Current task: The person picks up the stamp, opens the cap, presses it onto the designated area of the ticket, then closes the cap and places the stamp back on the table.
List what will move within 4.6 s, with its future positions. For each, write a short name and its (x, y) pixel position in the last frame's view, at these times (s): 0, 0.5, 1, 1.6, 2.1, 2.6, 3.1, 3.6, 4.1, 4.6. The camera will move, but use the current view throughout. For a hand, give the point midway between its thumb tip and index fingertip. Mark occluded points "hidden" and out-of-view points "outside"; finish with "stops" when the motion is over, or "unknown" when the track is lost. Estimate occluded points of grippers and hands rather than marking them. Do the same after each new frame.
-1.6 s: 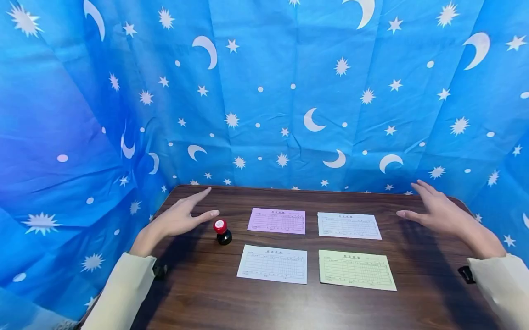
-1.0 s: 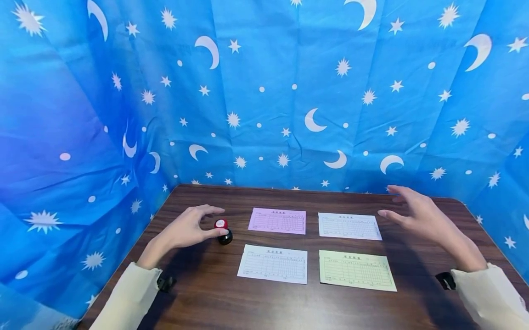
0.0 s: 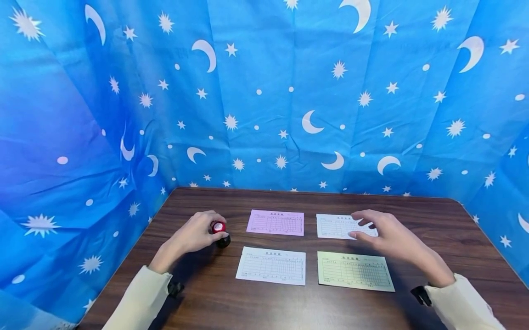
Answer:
red-handled stamp: (221, 232) (230, 228) (256, 222) (270, 219) (283, 223) (286, 224) (287, 225) (284, 229) (274, 226) (253, 220)
round black stamp cap: (223, 244) (237, 238) (268, 227) (284, 222) (299, 224) (302, 223) (304, 225) (303, 229) (301, 227) (296, 221)
left hand: (216, 228) (222, 223) (241, 220) (254, 218) (266, 222) (269, 223) (270, 225) (268, 228) (258, 225) (237, 219)
right hand: (337, 225) (331, 228) (317, 227) (295, 226) (283, 225) (286, 224) (288, 225) (287, 229) (286, 227) (281, 222)

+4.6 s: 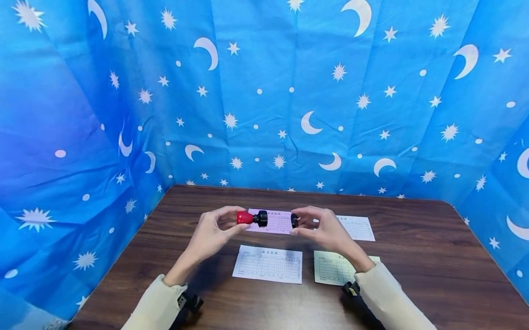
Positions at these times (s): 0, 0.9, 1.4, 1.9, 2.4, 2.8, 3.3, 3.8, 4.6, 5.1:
red-handled stamp: (252, 218) (216, 204) (202, 203) (187, 204) (176, 203) (178, 204) (180, 203) (184, 203) (204, 205) (214, 207)
round black stamp cap: (294, 220) (262, 223) (241, 229) (231, 239) (226, 241) stops
left hand: (236, 217) (202, 203) (188, 203) (173, 203) (163, 203) (164, 203) (166, 203) (170, 202) (190, 203) (200, 206)
right hand: (279, 221) (247, 224) (227, 229) (219, 238) (215, 241) (213, 242) (212, 241) (214, 234) (254, 214) (273, 219)

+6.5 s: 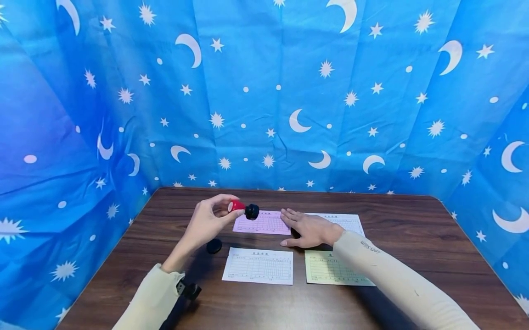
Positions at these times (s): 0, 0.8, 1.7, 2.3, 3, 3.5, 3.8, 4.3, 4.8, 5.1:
red-handled stamp: (243, 209) (267, 209) (279, 219) (279, 219) (279, 219) (280, 220) (280, 220) (280, 220) (270, 210) (255, 208)
left hand: (231, 205) (259, 205) (272, 214) (272, 214) (272, 215) (269, 221) (270, 220) (271, 219) (263, 208) (250, 204)

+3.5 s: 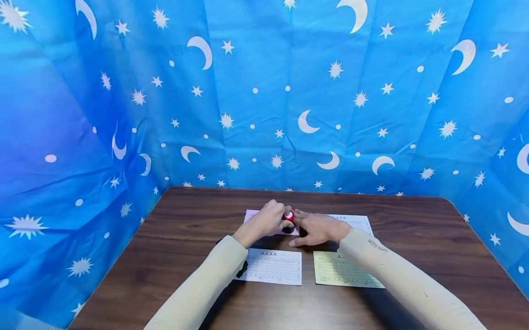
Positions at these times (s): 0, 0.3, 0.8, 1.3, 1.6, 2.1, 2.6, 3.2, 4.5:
red-handled stamp: (288, 220) (288, 221) (288, 220) (279, 210) (264, 208) (244, 213) (241, 214) (252, 213) (272, 218)
left hand: (278, 221) (279, 220) (279, 219) (272, 208) (259, 204) (238, 208) (235, 209) (247, 208) (267, 213)
right hand: (276, 229) (277, 228) (277, 228) (276, 228) (277, 226) (277, 227) (284, 225) (318, 221) (349, 230)

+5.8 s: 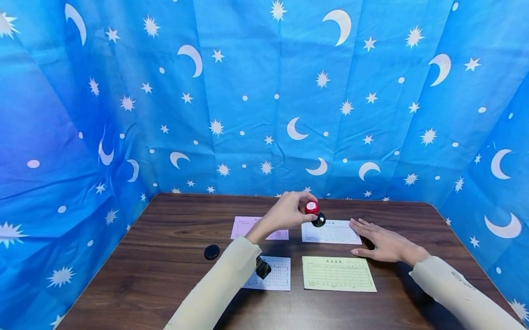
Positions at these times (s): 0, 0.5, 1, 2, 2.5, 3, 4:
red-handled stamp: (315, 213) (331, 216) (342, 218) (352, 227) stops
left hand: (305, 210) (324, 212) (335, 214) (344, 221) (346, 223) stops

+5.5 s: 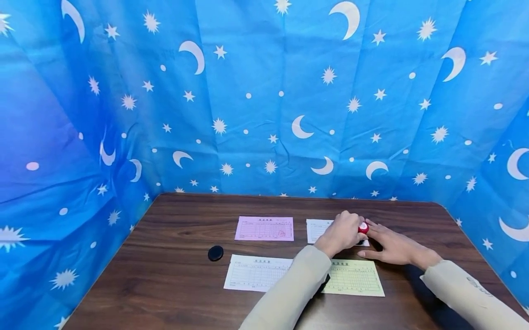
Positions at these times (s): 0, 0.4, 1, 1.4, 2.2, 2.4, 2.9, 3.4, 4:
red-handled stamp: (363, 231) (358, 218) (336, 214) (316, 225) (287, 236) (280, 240) (271, 249) (272, 255) (276, 260)
left hand: (352, 229) (350, 217) (330, 212) (311, 224) (281, 232) (275, 233) (268, 245) (267, 250) (266, 258)
right hand: (345, 236) (346, 238) (344, 235) (343, 236) (343, 234) (343, 229) (316, 246) (282, 275) (277, 282)

